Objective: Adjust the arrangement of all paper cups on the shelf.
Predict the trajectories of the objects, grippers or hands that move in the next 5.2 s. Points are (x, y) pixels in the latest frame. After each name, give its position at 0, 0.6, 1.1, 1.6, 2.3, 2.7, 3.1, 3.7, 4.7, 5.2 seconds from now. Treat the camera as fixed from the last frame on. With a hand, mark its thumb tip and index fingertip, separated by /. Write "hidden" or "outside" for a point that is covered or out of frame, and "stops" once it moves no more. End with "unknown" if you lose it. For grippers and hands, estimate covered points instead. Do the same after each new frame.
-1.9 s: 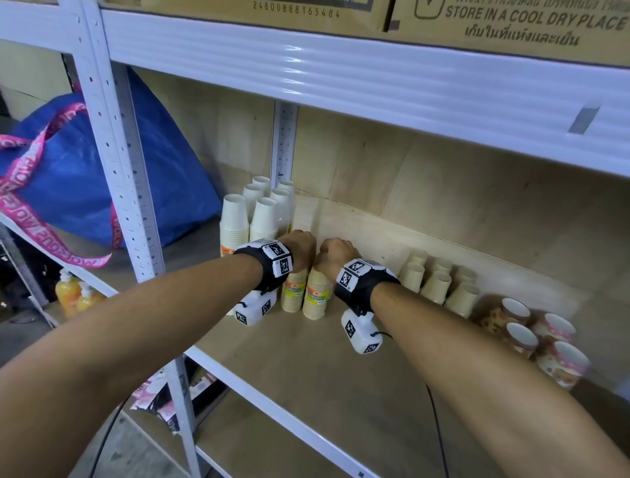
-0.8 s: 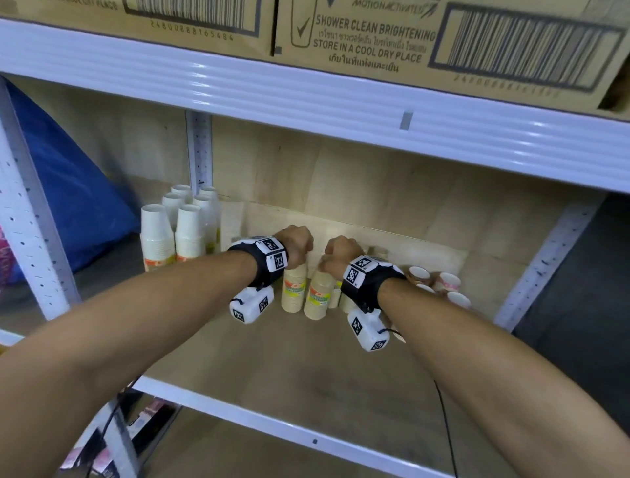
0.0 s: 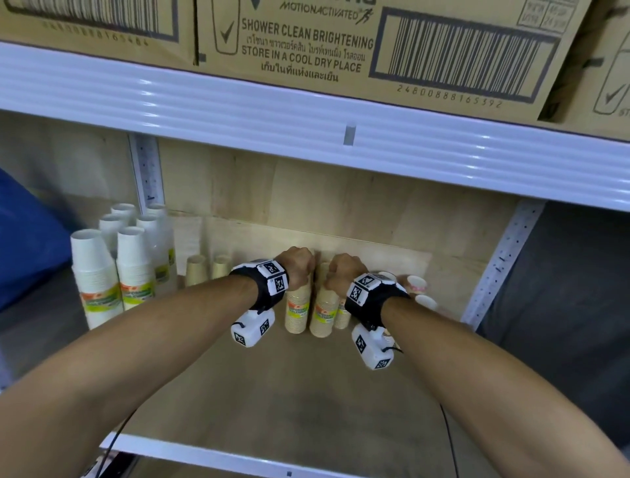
short brown paper cup stack: (297, 306) (299, 311) (296, 321) stops
short brown paper cup stack: (324, 311) (320, 313) (306, 321) (306, 321) (306, 321) (306, 321) (306, 321) hidden hidden hidden
short brown paper cup stack: (197, 271) (197, 271) (197, 271) (197, 271) (197, 271) (198, 295) (197, 298) (229, 315) (319, 337) (321, 333)
short brown paper cup stack: (222, 267) (222, 267) (222, 267) (222, 267) (222, 267) (214, 282) (215, 286) (248, 330) (352, 340) (350, 323)
left hand: (302, 276)/(308, 271) (308, 280)/(313, 277) (295, 261)/(297, 248) (240, 240)/(240, 228) (207, 263)/(208, 239) (207, 268)/(204, 254) (203, 265)/(206, 260) (238, 278)/(241, 271) (323, 303)/(328, 294) (325, 305)/(332, 294)
right hand: (327, 276)/(331, 272) (324, 280)/(325, 284) (323, 263)/(328, 253) (270, 252)/(276, 243) (222, 268)/(228, 249) (219, 275)/(218, 264) (225, 275)/(226, 264) (263, 291)/(270, 278) (352, 303)/(357, 290) (356, 297)/(357, 285)

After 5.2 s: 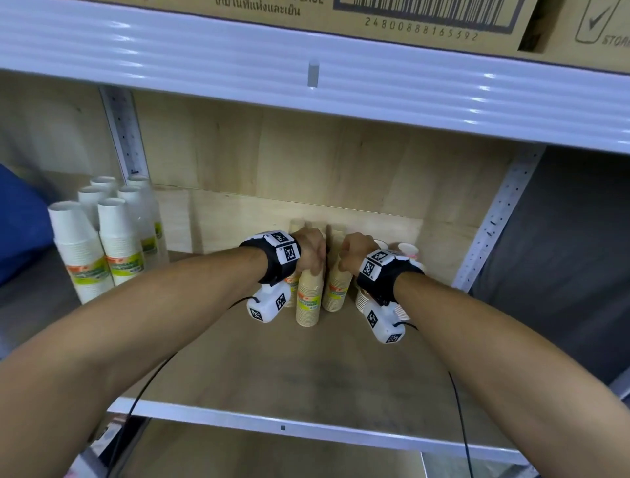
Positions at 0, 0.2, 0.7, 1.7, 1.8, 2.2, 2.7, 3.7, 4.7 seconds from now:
tall white paper cup stack: (83, 259) (83, 259) (83, 259) (83, 259) (83, 259) (83, 259) (63, 285) (180, 245) (224, 215)
tall white paper cup stack: (122, 248) (122, 248) (122, 248) (122, 248) (122, 248) (122, 248) (96, 278) (181, 248) (212, 195)
left hand: (314, 273)/(322, 261) (317, 273)/(321, 263) (318, 273)/(321, 261) (161, 178)/(160, 163) (130, 173)/(130, 161) (75, 197)/(76, 185) (79, 222)/(82, 209) (198, 190)/(206, 181) (235, 176)/(244, 169)
right hand: (346, 264)/(347, 253) (340, 262)/(342, 252) (334, 260)/(339, 249) (209, 201)/(213, 193) (182, 199)/(188, 190) (96, 202)/(114, 198) (94, 217)/(102, 195) (207, 201)/(220, 186) (252, 181)/(261, 172)

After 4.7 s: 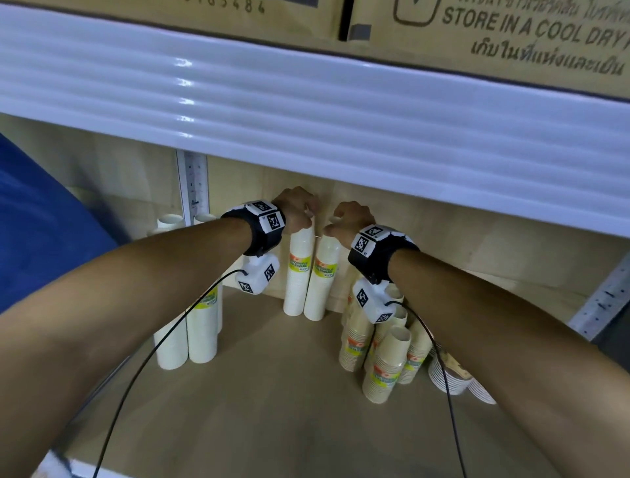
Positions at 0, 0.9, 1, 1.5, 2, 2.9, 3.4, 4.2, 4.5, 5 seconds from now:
tall white paper cup stack: (299, 268) (305, 218) stops
tall white paper cup stack: (323, 274) (330, 224) stops
tall white paper cup stack: (171, 320) (171, 320) (171, 320) (171, 320) (159, 311) (253, 305) (289, 287) (292, 283) (288, 293) (288, 293)
tall white paper cup stack: (202, 310) (202, 310) (202, 310) (202, 310) (196, 306) (285, 303) (316, 291) (318, 287) (310, 319) (310, 319)
left hand: (308, 219)/(316, 210) (272, 185)/(271, 172) (251, 183)/(248, 168) (168, 220)/(159, 200) (177, 252)/(166, 232) (277, 243)/(271, 229) (309, 237)/(304, 221) (311, 235)/(304, 216) (309, 216)/(296, 195) (225, 183)/(213, 169)
right hand: (327, 226)/(335, 214) (283, 208)/(293, 192) (259, 210)/(270, 194) (183, 233)/(203, 220) (183, 258)/(201, 232) (278, 248)/(302, 224) (313, 246)/(334, 226) (314, 241)/(335, 225) (302, 223)/(330, 210) (243, 213)/(265, 197)

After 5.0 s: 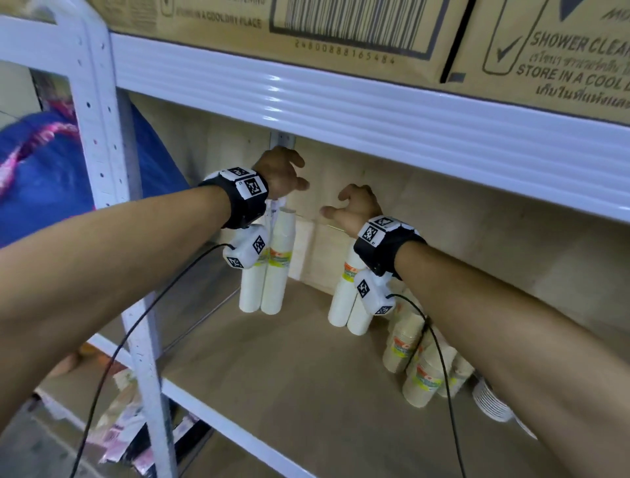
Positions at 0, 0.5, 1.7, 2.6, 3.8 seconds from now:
tall white paper cup stack: (253, 275) (253, 275) (279, 272) (344, 289) (346, 292)
tall white paper cup stack: (279, 261) (279, 261) (307, 274) (370, 296) (371, 300)
left hand: (310, 182)/(301, 170) (269, 209)/(251, 193) (302, 229)/(294, 217) (363, 246)/(357, 231) (369, 245)/(356, 226)
right hand: (320, 208)/(339, 199) (279, 220)/(298, 203) (305, 231)/(325, 222) (373, 253)/(393, 236) (377, 256)/(399, 243)

